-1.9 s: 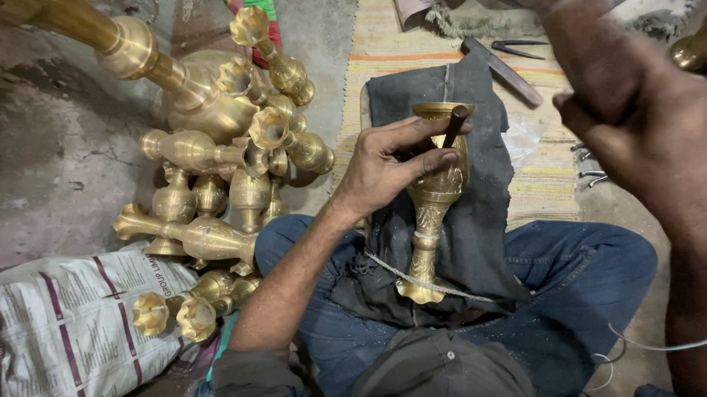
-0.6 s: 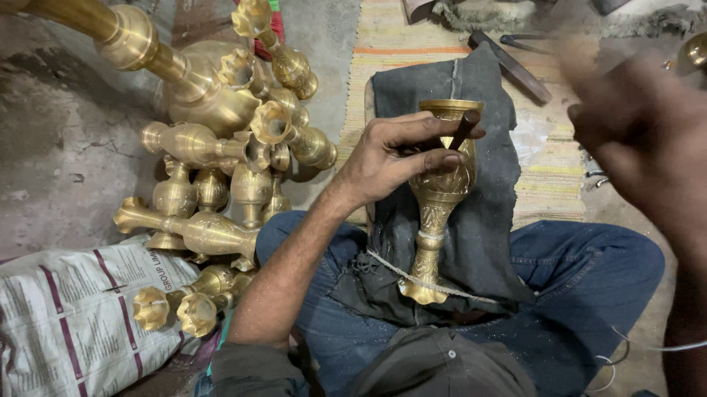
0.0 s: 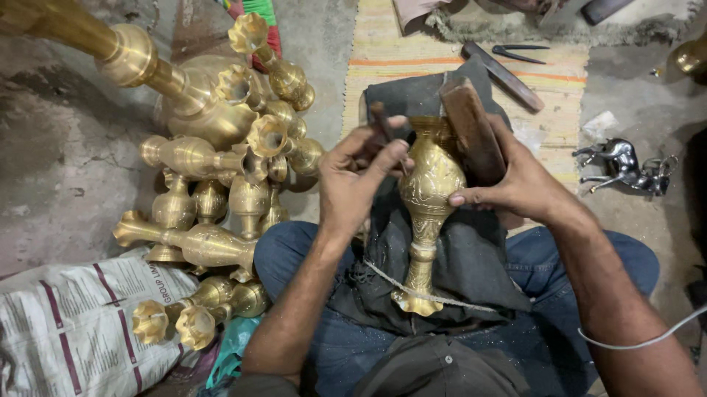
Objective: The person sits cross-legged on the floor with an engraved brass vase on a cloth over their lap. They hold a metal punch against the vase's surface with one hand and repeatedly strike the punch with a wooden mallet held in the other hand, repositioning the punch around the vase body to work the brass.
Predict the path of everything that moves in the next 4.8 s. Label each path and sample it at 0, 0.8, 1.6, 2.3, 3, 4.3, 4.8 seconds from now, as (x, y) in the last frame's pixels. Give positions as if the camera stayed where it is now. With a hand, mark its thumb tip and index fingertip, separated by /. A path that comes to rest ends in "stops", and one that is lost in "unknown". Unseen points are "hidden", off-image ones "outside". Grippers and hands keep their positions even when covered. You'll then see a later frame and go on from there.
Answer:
dark metal punch: (388, 135) (457, 137) stops
wooden block mallet: (476, 135) (548, 103) (561, 97) (578, 88) (588, 91) (530, 114) (539, 116)
left hand: (400, 150)/(398, 121) (453, 167)/(448, 134) (451, 167)/(450, 130) (451, 168)/(453, 133) (450, 168)/(455, 138) (452, 163)/(451, 129) (451, 164)/(452, 133)
right hand: (447, 205)/(459, 111) (562, 136)/(589, 96) (567, 127)/(593, 94) (550, 140)/(577, 114) (549, 150)/(570, 144) (558, 135)/(570, 121) (537, 145)/(564, 132)

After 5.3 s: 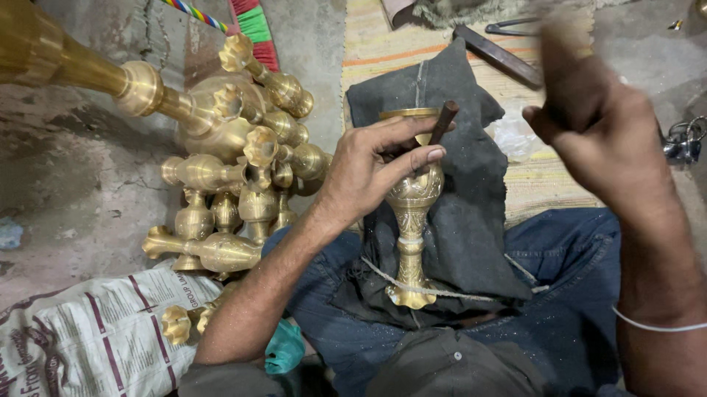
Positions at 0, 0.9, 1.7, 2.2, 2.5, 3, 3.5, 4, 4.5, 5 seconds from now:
dark metal punch: (440, 128) (438, 122) (439, 124) (440, 125) (429, 117) (434, 121) stops
wooden block mallet: (572, 75) (533, 74) (513, 106) (525, 93) (553, 74) (567, 51) (578, 62) (551, 95) (584, 58) (536, 83)
right hand: (528, 125)/(549, 111) (551, 101)/(570, 76) (534, 129)/(555, 111) (529, 131)/(552, 104) (534, 120)/(559, 94) (546, 87)/(578, 68) (518, 105)/(545, 112) (521, 133)/(536, 88) (529, 94)/(551, 83) (518, 125)/(538, 104)

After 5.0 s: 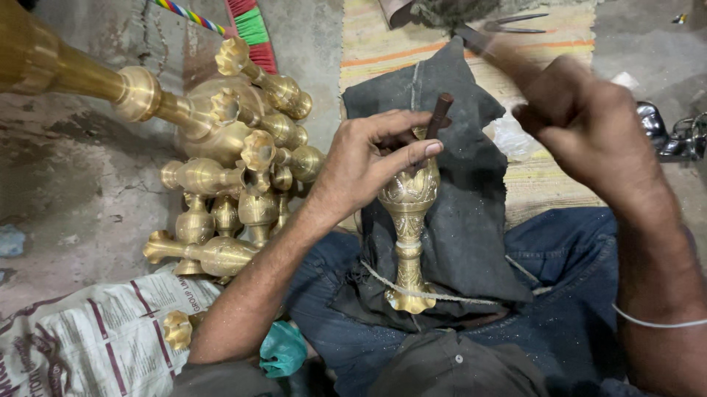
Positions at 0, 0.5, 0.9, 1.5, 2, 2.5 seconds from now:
engraved brass vase: (409, 206) (409, 206) (409, 206) (412, 203) (423, 194) (420, 185)
dark metal punch: (436, 120) (429, 118) (435, 121) (340, 168) (341, 157) (340, 161)
wooden block mallet: (536, 81) (591, 60) (507, 97) (435, 132) (472, 113) (475, 102)
left hand: (434, 153)/(437, 124) (433, 146)/(436, 118) (435, 149)/(436, 119) (349, 166)/(341, 153) (348, 155)/(341, 145) (348, 162)/(342, 148)
right hand: (518, 124)/(538, 102) (546, 93)/(557, 89) (524, 125)/(543, 98) (427, 197)/(444, 95) (458, 178)/(464, 80) (452, 133)/(461, 75)

